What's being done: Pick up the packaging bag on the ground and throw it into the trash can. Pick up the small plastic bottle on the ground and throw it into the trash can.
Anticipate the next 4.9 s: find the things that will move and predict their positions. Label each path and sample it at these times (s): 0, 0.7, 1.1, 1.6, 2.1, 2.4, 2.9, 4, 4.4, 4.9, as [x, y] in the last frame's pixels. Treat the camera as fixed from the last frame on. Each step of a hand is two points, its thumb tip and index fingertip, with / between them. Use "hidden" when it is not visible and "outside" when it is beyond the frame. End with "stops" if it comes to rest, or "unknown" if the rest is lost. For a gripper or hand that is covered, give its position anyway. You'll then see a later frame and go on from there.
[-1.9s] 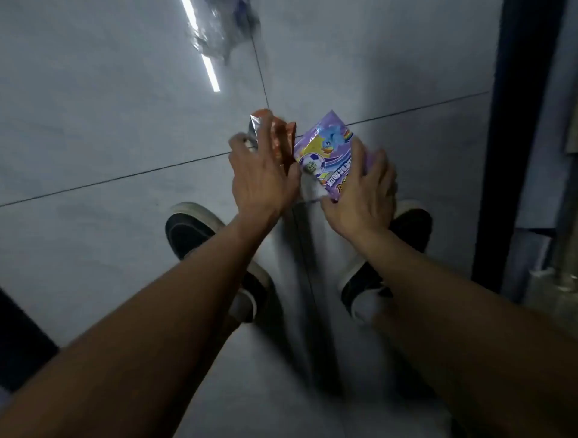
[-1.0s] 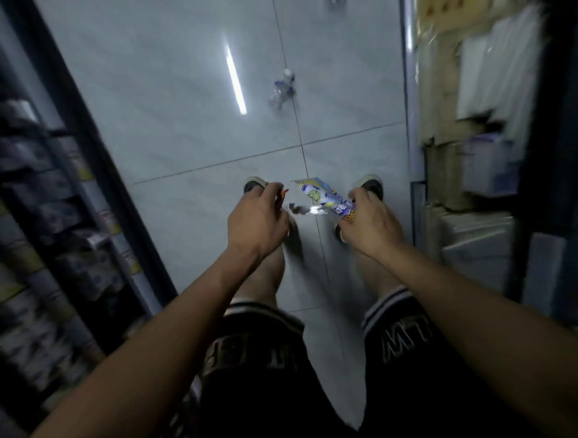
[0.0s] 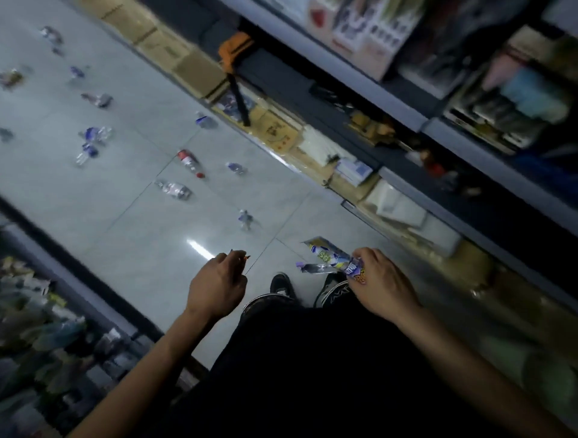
orange snack wrapper: [243, 259] [394, 327] [442, 375] [502, 399] [558, 419] outside [572, 382] [514, 360] stops
purple cartoon packaging bag: [332, 257] [421, 408] outside outside outside outside [560, 429] [507, 359] stops
left hand: [241, 274]/[246, 255] [439, 392]/[458, 385] outside outside outside outside outside outside outside outside
right hand: [351, 280]/[356, 260] outside outside outside outside outside outside outside outside outside

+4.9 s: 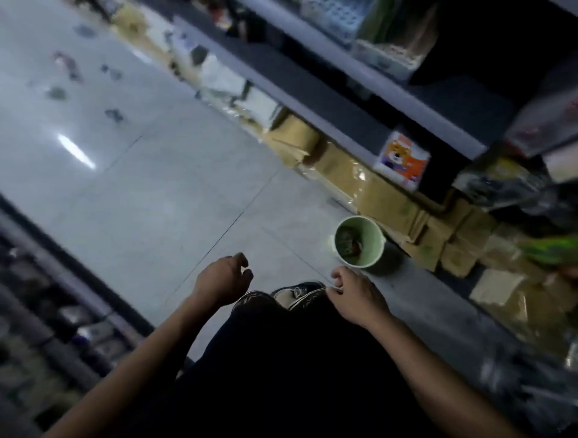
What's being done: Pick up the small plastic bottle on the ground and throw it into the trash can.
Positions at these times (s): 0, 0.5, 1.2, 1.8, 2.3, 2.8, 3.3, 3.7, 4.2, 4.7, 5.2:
left hand: [249, 270]/[245, 264] [166, 377]/[165, 372] [173, 349]/[172, 347] [99, 295]/[104, 298] [17, 142]/[25, 150] outside outside outside outside [75, 75]/[73, 79] [118, 110]/[114, 106]
right hand: [328, 287]/[332, 278] [242, 319]/[245, 304] [252, 272]/[252, 260] [172, 187]/[178, 181] [142, 93]/[152, 94] outside outside outside outside [74, 52]/[80, 55] [112, 76]/[107, 61]

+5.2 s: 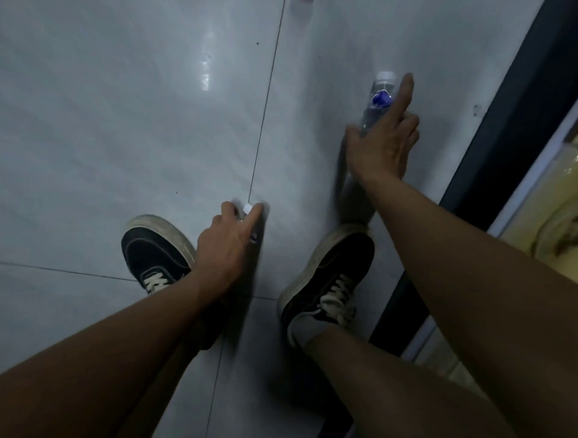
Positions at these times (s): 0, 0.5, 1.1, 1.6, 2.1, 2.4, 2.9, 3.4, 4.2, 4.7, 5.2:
small crumpled blue-label bottle: [247, 226] [247, 295] hidden hidden hidden hidden hidden hidden hidden outside outside
small blue-label bottle: [378, 106] [366, 213] hidden hidden hidden hidden hidden hidden hidden outside outside
left hand: [247, 239]/[255, 206] [271, 321]/[255, 239] unknown
right hand: [356, 131]/[410, 84] [342, 243]/[377, 226] unknown

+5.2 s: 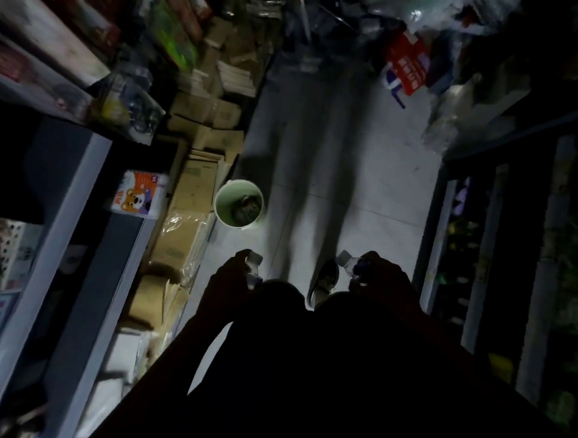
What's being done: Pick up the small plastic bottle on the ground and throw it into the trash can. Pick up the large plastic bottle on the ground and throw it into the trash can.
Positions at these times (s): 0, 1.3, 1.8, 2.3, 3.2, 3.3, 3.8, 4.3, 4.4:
small crumpled blue-label bottle: [253, 271] [223, 209] [223, 184] hidden hidden hidden hidden hidden hidden
small blue-label bottle: [356, 267] [242, 192] [232, 180] hidden hidden hidden hidden hidden hidden
left hand: [264, 288]/[260, 262] [226, 208]/[218, 210] [235, 216]/[235, 219] [223, 215]/[223, 217] [355, 322]/[357, 322] [378, 331]/[380, 330] [387, 373]/[387, 370] [360, 400]/[365, 392] [362, 410]/[367, 401]
right hand: [351, 282]/[357, 269] [239, 201]/[251, 194] [261, 203]/[265, 201] [257, 175]/[258, 174] [270, 243]/[268, 239] [281, 257]/[277, 251] [275, 305]/[269, 300] [228, 376]/[226, 366] [222, 408]/[220, 396]

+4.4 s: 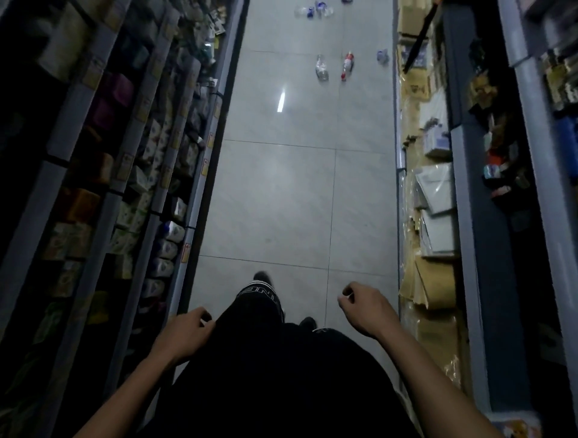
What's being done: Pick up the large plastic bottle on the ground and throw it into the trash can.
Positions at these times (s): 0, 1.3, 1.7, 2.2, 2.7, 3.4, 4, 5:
large clear bottle with white cap: [322, 68] [322, 68] [322, 68] [322, 68] [322, 68] [322, 68] [322, 68] outside
large red-label bottle with red cap: [348, 65] [348, 65] [348, 65] [348, 65] [348, 65] [348, 65] [348, 65] outside
left hand: [216, 319]/[213, 320] [273, 69]/[269, 78] [271, 23]/[269, 32] outside outside outside [334, 44]/[326, 47] outside
right hand: [341, 294]/[345, 293] [367, 60]/[369, 71] outside/[366, 11] outside outside outside [345, 49]/[350, 54] outside

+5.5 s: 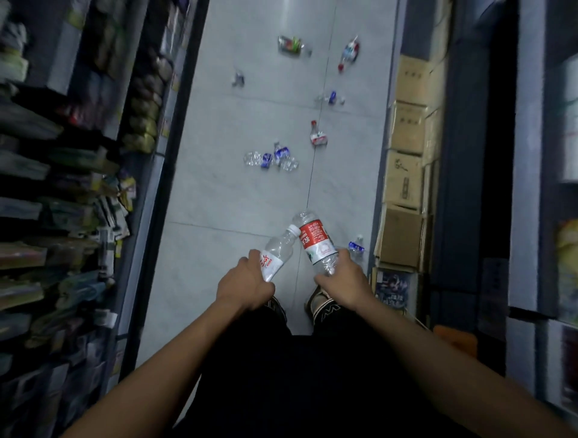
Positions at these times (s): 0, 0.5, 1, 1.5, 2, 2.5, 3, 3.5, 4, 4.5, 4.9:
large clear bottle with white cap: [273, 258] [201, 270] [227, 331] outside outside outside outside outside outside outside outside
large red-label bottle with red cap: [317, 243] [287, 322] outside outside outside outside outside outside outside outside outside
left hand: [266, 283]/[257, 262] [185, 296]/[189, 274] [203, 351]/[220, 328] outside outside outside outside outside outside outside outside
right hand: [316, 278]/[333, 257] [265, 355]/[299, 341] outside outside outside outside outside outside outside outside outside

